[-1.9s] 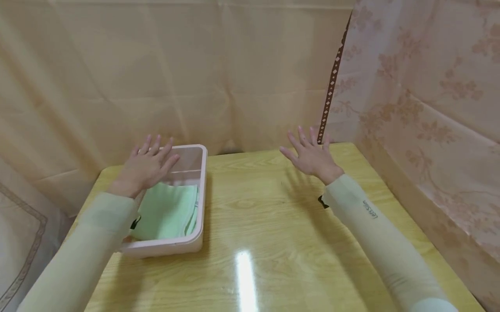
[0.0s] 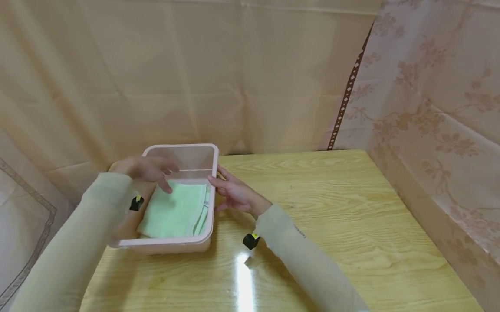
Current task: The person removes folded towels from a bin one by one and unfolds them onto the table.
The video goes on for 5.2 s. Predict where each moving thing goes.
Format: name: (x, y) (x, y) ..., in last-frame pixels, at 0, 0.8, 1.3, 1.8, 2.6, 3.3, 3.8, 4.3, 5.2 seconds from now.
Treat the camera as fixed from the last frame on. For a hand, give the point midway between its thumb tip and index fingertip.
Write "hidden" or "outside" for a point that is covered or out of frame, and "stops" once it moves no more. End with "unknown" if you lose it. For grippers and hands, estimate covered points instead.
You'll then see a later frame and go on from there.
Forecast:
light green towel: (176, 211) (176, 209) (176, 209) (176, 208) (173, 204) (169, 190) (169, 177) (177, 163) (197, 140)

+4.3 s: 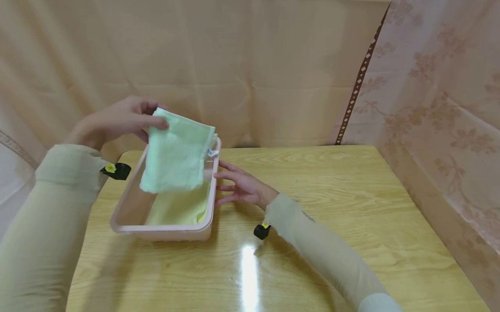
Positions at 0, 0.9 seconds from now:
light green towel: (177, 153) (195, 131)
left hand: (171, 126) (190, 101)

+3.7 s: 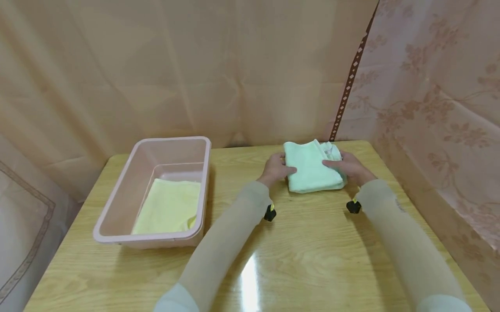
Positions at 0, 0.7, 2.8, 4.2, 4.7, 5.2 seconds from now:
light green towel: (313, 166) (312, 169) (309, 168) (284, 172) stops
left hand: (293, 163) (289, 167) (323, 168) (236, 169) (251, 184) (251, 188)
right hand: (326, 155) (330, 156) (331, 167) (327, 170) stops

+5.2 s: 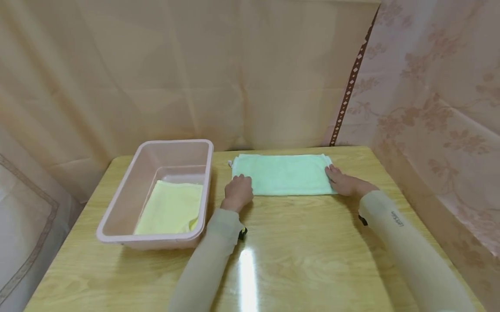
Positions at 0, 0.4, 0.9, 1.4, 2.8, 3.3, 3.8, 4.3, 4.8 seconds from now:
light green towel: (284, 175) (287, 175) (287, 175) (285, 175) (285, 175) (289, 174) (289, 176) (288, 178) (289, 190)
left hand: (251, 190) (253, 174) (248, 162) (246, 163) (245, 164) (247, 157) (257, 178) (253, 197) (246, 223)
right hand: (328, 174) (326, 162) (323, 156) (322, 159) (318, 164) (326, 160) (330, 169) (337, 189) (347, 214)

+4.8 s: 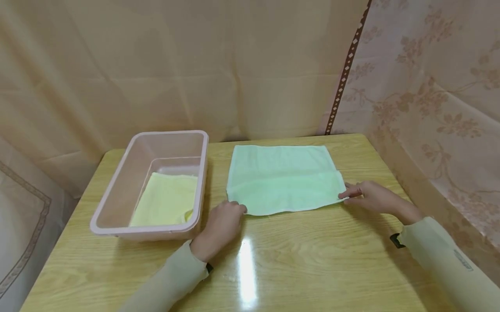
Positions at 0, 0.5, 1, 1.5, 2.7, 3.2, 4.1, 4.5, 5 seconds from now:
light green towel: (284, 179) (287, 187) (289, 192) (291, 196) (290, 197) (288, 196) (292, 193) (295, 192) (302, 191)
left hand: (242, 213) (243, 233) (243, 242) (241, 251) (269, 196) (272, 199) unknown
right hand: (342, 202) (352, 218) (357, 231) (361, 236) (325, 176) (305, 183) (309, 184) (313, 183) (318, 176)

